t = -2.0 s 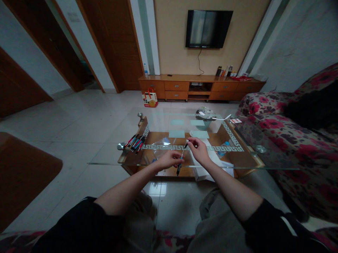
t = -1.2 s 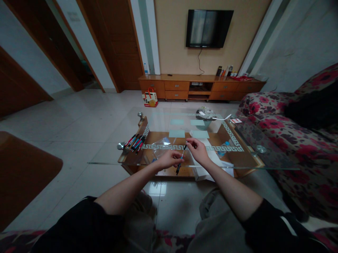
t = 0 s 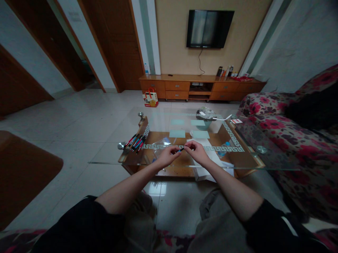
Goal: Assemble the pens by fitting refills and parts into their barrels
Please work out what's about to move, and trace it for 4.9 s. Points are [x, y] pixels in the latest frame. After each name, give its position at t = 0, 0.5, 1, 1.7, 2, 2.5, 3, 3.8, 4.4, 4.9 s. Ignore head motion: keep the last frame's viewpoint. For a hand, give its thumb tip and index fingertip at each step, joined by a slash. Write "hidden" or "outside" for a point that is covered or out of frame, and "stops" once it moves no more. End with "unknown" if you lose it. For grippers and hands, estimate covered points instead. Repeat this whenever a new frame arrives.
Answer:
black pen tip section with refill: [183, 148] [183, 149] [184, 150] [184, 149] [184, 150] [184, 150] [195, 146] [190, 143] [187, 144] [186, 146]
right hand: [185, 147]/[186, 146] [185, 148]/[185, 148] [186, 146]/[187, 154] [185, 148]/[186, 150] [185, 148]/[186, 151] [184, 149]/[186, 152] [195, 139]/[193, 140] [192, 142]/[192, 141] [190, 144]/[189, 142] [189, 145]/[188, 143]

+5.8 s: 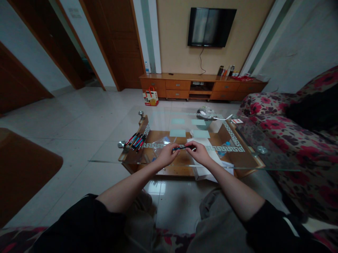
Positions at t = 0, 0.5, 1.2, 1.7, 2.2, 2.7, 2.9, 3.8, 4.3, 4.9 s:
black pen tip section with refill: [184, 148] [187, 146] [187, 144] [188, 144] [185, 147] [184, 149] [184, 149] [195, 143] [199, 148] [187, 146]
right hand: [187, 148]/[185, 146] [190, 145]/[186, 144] [189, 144]/[190, 142] [190, 143]/[191, 142] [187, 148]/[187, 146] [184, 150]/[184, 148] [184, 151]/[184, 149] [195, 141]/[193, 141] [199, 150]/[198, 147] [189, 147]/[188, 146]

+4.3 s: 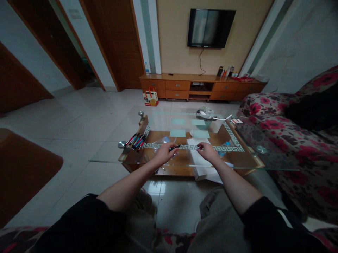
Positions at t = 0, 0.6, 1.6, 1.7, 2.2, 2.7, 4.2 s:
blue and black pen barrel: [175, 147] [176, 149] [178, 150] [178, 150] [178, 150] [179, 151] [183, 148]
black pen tip section with refill: [199, 148] [187, 146] [184, 148] [184, 148] [184, 149] [185, 150] [190, 144]
right hand: [198, 150]/[198, 147] [189, 147]/[188, 146] [187, 148]/[186, 147] [187, 148]/[185, 147] [186, 148]/[186, 150] [186, 149]/[187, 150] [193, 139]/[194, 146]

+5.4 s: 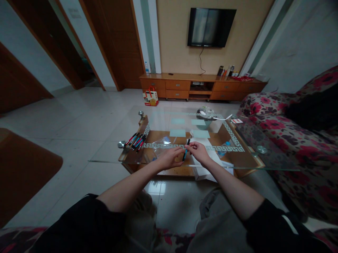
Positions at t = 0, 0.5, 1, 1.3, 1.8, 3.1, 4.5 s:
blue and black pen barrel: [186, 150] [186, 151] [221, 144] [224, 146] [224, 148] stops
black pen tip section with refill: [189, 142] [188, 142] [217, 139] [222, 142] stops
red and black pen barrel: hidden hidden hidden hidden [141, 141] [181, 150] [178, 153]
left hand: [182, 162]/[186, 154] [183, 163]/[187, 152] [157, 144]/[158, 140] [148, 144]/[147, 139] [143, 144]/[143, 142] [177, 153]/[179, 153] [179, 155]/[181, 154]
right hand: [186, 146]/[189, 147] [185, 147]/[188, 146] [218, 144]/[219, 141] [225, 147]/[225, 146] [224, 147]/[225, 146] [191, 145]/[189, 152] [184, 154]/[184, 156]

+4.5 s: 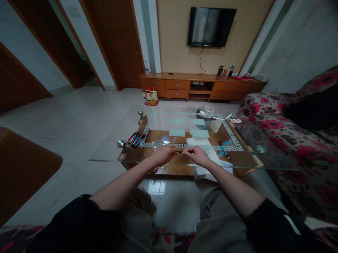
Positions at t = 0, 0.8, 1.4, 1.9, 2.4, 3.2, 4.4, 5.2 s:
black pen grip section: [183, 153] [183, 151] [183, 151] [190, 147] [200, 145] [201, 146] [183, 154] [183, 154]
left hand: [178, 154]/[180, 153] [178, 154]/[179, 154] [177, 153]/[177, 152] [176, 153]/[174, 153] [176, 153]/[173, 153] [175, 153]/[174, 153] [179, 156]/[176, 155] [178, 156]/[176, 155]
right hand: [183, 153]/[183, 156] [185, 150]/[186, 154] [185, 150]/[186, 154] [190, 148]/[191, 149] [201, 147]/[201, 146] [201, 149]/[200, 146] [182, 151]/[184, 158] [181, 153]/[183, 158]

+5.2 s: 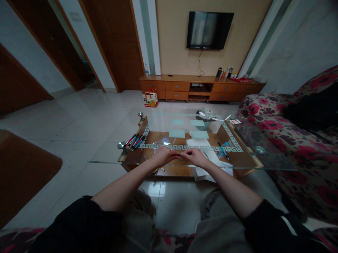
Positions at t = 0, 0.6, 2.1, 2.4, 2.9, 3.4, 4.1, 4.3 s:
black pen grip section: [183, 155] [182, 156] [183, 156] [183, 159] [182, 157] [183, 156] [204, 142] [206, 146]
right hand: [181, 154]/[183, 159] [181, 155]/[182, 158] [181, 152]/[183, 161] [179, 154]/[181, 163] [179, 156]/[181, 162] [180, 157]/[180, 158] [204, 143]/[202, 141] [206, 148]/[204, 143]

